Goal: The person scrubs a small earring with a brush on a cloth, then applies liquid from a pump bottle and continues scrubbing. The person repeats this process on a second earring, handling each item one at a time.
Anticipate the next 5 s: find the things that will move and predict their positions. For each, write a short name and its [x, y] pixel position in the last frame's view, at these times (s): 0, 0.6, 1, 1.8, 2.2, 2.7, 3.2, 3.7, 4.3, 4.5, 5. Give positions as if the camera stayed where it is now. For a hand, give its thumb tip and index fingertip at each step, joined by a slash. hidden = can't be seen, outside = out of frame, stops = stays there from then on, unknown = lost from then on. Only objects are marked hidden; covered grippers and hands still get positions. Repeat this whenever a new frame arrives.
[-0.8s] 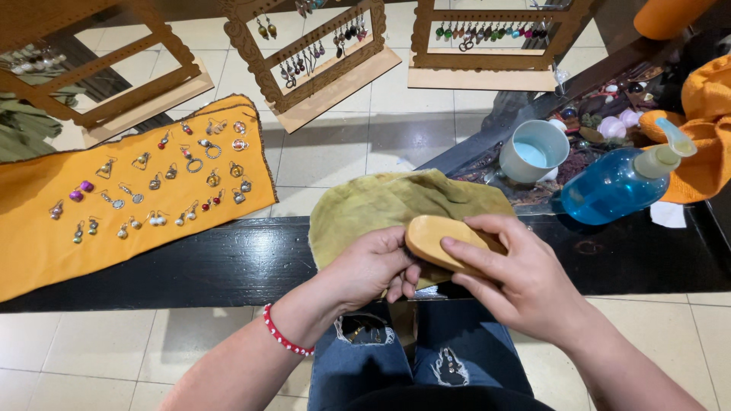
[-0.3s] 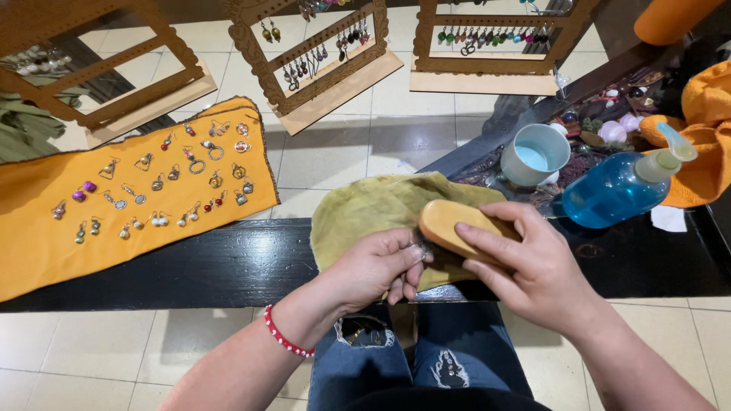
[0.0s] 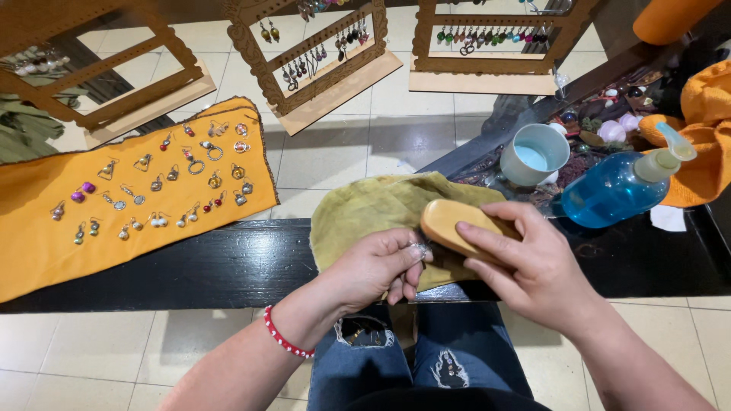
wooden brush with black bristles: [471, 232] [478, 228] [462, 250] [580, 255] [600, 262] [590, 273] [577, 267] [570, 264] [561, 256] [541, 243] [509, 222]
small silver earring: [421, 252] [423, 247] [424, 247] [426, 247] [441, 228] [442, 224] stops
left hand: [421, 252]/[428, 261] [422, 250]/[427, 259] [421, 248]/[424, 257] [424, 252]/[432, 260] [425, 240]/[424, 243] [417, 228]/[429, 228] [437, 228]/[426, 230] [436, 225]/[429, 223] [437, 225]/[425, 227] [436, 225]/[430, 222] [436, 227]/[433, 223]
right hand: [472, 261]/[462, 227] [474, 261]/[465, 226] [466, 284]/[455, 249] [607, 259]/[609, 225] [626, 245]/[611, 236] [619, 252]/[605, 238] [544, 302]/[607, 237] [562, 296]/[603, 260] [533, 287]/[563, 248] [532, 264]/[515, 222] [498, 258]/[505, 202]

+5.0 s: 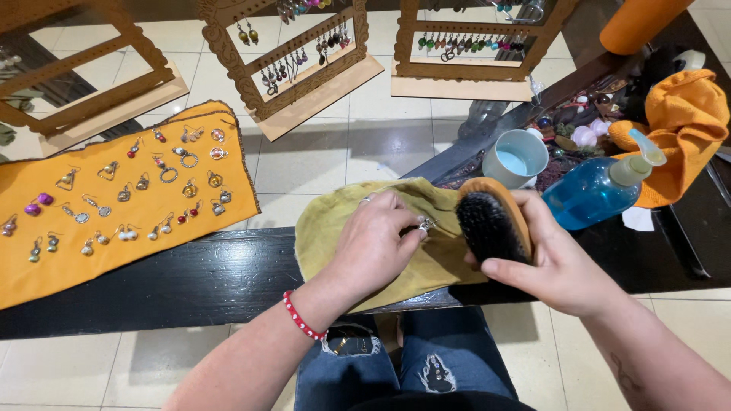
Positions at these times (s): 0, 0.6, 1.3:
wooden brush with black bristles: [495, 227] [470, 215] [521, 230]
right hand: [485, 264]/[489, 207] [458, 241]/[454, 190] [513, 252]/[516, 206]

